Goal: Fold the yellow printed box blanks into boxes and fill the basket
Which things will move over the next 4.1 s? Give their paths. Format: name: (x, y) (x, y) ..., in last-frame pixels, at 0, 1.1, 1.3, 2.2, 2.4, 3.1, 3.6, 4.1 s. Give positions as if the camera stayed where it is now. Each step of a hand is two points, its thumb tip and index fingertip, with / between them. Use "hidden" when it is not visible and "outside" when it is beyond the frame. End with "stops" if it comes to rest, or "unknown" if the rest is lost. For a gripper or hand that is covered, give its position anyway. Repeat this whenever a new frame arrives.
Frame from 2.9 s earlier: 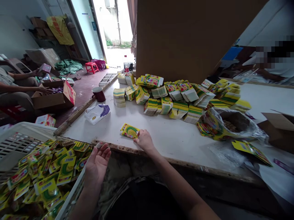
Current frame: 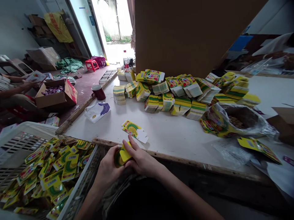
yellow printed box: (134, 131) (131, 130) (127, 130) (119, 145) (123, 155) (121, 156) (120, 157) (112, 153)
left hand: (127, 162)/(122, 148) (89, 147)/(95, 144) (110, 147)/(114, 144) (106, 147)/(110, 142) (121, 164)/(113, 139) (131, 165)/(128, 150) (125, 164)/(122, 149) (115, 159)/(110, 144)
right hand: (127, 161)/(122, 142) (133, 137)/(135, 132) (134, 136)/(133, 132) (132, 144)/(128, 144) (132, 152)/(126, 155) (121, 164)/(120, 142) (130, 156)/(122, 154) (127, 155)/(126, 136)

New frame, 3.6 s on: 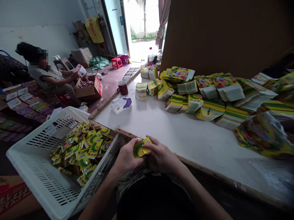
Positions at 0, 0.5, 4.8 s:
yellow printed box: (142, 148) (136, 143) hidden
stack of yellow box blanks: (141, 91) (141, 91) (155, 120)
left hand: (145, 156)/(143, 142) (135, 149)/(132, 135) (143, 127)/(143, 124)
right hand: (150, 150)/(142, 146) (147, 149)/(148, 131) (160, 129)/(156, 117)

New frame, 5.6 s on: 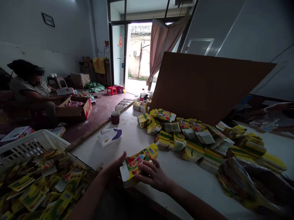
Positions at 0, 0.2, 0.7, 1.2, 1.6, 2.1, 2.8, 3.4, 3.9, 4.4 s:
stack of yellow box blanks: (138, 165) (137, 166) (139, 153) (137, 161) (134, 164) (134, 167) (135, 167) (135, 167) stops
left hand: (127, 150)/(138, 157) (131, 157)/(139, 166) (122, 148)/(135, 157) (129, 157)/(138, 155) (125, 156)/(133, 151) (125, 157)/(135, 155) (128, 153)/(137, 152) (128, 151)/(137, 149) (129, 152)/(137, 150) (130, 152)/(139, 151)
right hand: (144, 173)/(135, 175) (142, 175)/(135, 178) (142, 164)/(148, 144) (138, 160)/(144, 143) (145, 152)/(141, 152) (140, 164)/(138, 160) (153, 177)/(150, 177) (149, 178)/(149, 178) (149, 181)/(155, 188) (147, 180)/(147, 186)

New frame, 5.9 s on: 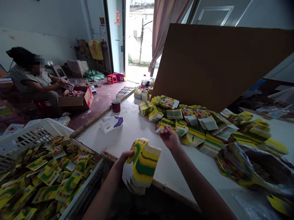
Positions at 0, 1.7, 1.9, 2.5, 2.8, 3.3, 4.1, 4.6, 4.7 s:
stack of yellow box blanks: (141, 165) hidden (141, 155) (142, 146) (141, 145) (138, 145) (140, 148) stops
right hand: (165, 124)/(166, 127) outside outside (161, 174)/(164, 150) (149, 163)/(153, 144) (147, 158)/(146, 140) (141, 149)/(142, 143) (143, 149)/(143, 147) (143, 151)/(144, 151)

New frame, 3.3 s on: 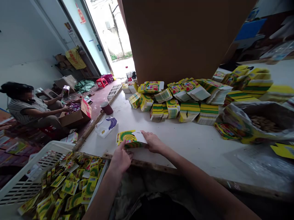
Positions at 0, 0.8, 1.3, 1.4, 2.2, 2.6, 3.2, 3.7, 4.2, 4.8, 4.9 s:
yellow printed box: hidden (128, 136) (124, 138) (122, 139) (115, 163) (110, 166) (126, 174) (138, 164) (131, 169) (133, 169) (133, 167)
left hand: (126, 138)/(131, 142) (121, 139)/(115, 136) (115, 143)/(104, 139) (111, 147)/(100, 142) (106, 161)/(116, 152) (97, 164)/(112, 157) (117, 181)/(119, 152) (140, 176)/(131, 153) (143, 179)/(140, 162) (139, 178)/(136, 160) (137, 176)/(133, 158)
right hand: (146, 147)/(141, 131) (133, 142)/(134, 136) (134, 141)/(134, 140) (134, 144)/(134, 144) (124, 172)/(128, 168) (122, 181)/(117, 166) (133, 173)/(129, 173) (140, 157)/(134, 151) (135, 173)/(127, 158) (139, 173)/(132, 169) (137, 173)/(131, 158)

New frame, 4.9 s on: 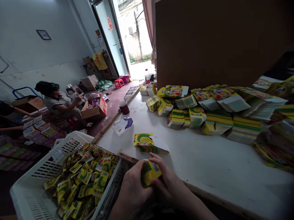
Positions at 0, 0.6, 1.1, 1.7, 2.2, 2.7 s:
yellow printed box: (149, 139) (146, 139) (133, 164) (126, 171) (130, 170) (135, 168)
left hand: (155, 184)/(151, 163) (122, 173)/(116, 165) (135, 165)/(141, 160) (129, 166)/(134, 159) (123, 163)/(129, 156) (125, 171)/(131, 161)
right hand: (154, 180)/(149, 162) (151, 143)/(148, 137) (146, 168)/(145, 159) (139, 191)/(139, 165) (139, 187)/(138, 164) (142, 179)/(139, 168)

